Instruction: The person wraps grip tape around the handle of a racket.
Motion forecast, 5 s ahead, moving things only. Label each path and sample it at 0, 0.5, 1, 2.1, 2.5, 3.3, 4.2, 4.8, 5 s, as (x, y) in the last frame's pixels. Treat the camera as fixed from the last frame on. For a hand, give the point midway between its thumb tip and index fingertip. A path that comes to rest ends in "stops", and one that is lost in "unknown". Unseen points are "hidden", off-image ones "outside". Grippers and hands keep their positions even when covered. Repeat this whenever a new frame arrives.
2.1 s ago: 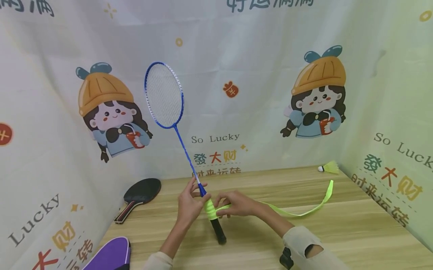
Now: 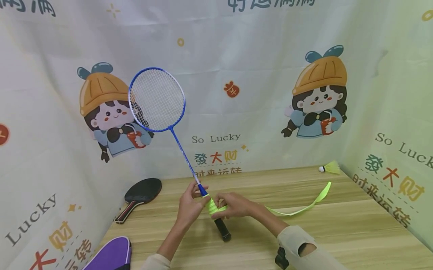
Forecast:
blue badminton racket: (182, 149) (179, 147) (183, 146) (183, 148) (186, 147) (189, 148) (188, 146) (191, 145) (192, 144)
neon green grip tape: (271, 210) (281, 211) (280, 211) (279, 216) stops

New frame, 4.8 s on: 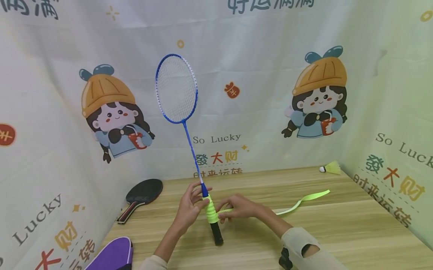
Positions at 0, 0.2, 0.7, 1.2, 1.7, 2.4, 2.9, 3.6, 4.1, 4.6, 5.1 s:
neon green grip tape: (278, 214) (278, 214) (276, 214) (277, 213) (273, 214) (271, 215) (270, 206) (264, 206) (268, 207) (263, 207) (254, 207)
right hand: (212, 210) (212, 210) (210, 209) (209, 208) (209, 211) (203, 208) (211, 211) (208, 212) (209, 211) (207, 212) (206, 213)

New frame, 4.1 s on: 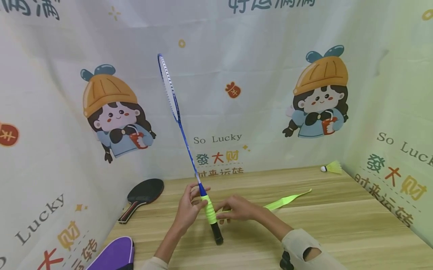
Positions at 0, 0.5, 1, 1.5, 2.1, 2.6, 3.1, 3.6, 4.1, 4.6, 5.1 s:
neon green grip tape: (269, 207) (264, 206) (255, 207) (255, 207) (215, 218) stops

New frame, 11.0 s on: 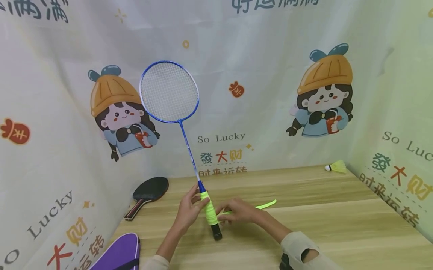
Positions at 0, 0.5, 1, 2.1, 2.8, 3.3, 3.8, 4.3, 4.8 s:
blue badminton racket: (188, 146) (184, 145) (185, 143) (177, 144) (179, 145) (179, 147) (181, 147) (178, 147) (177, 147)

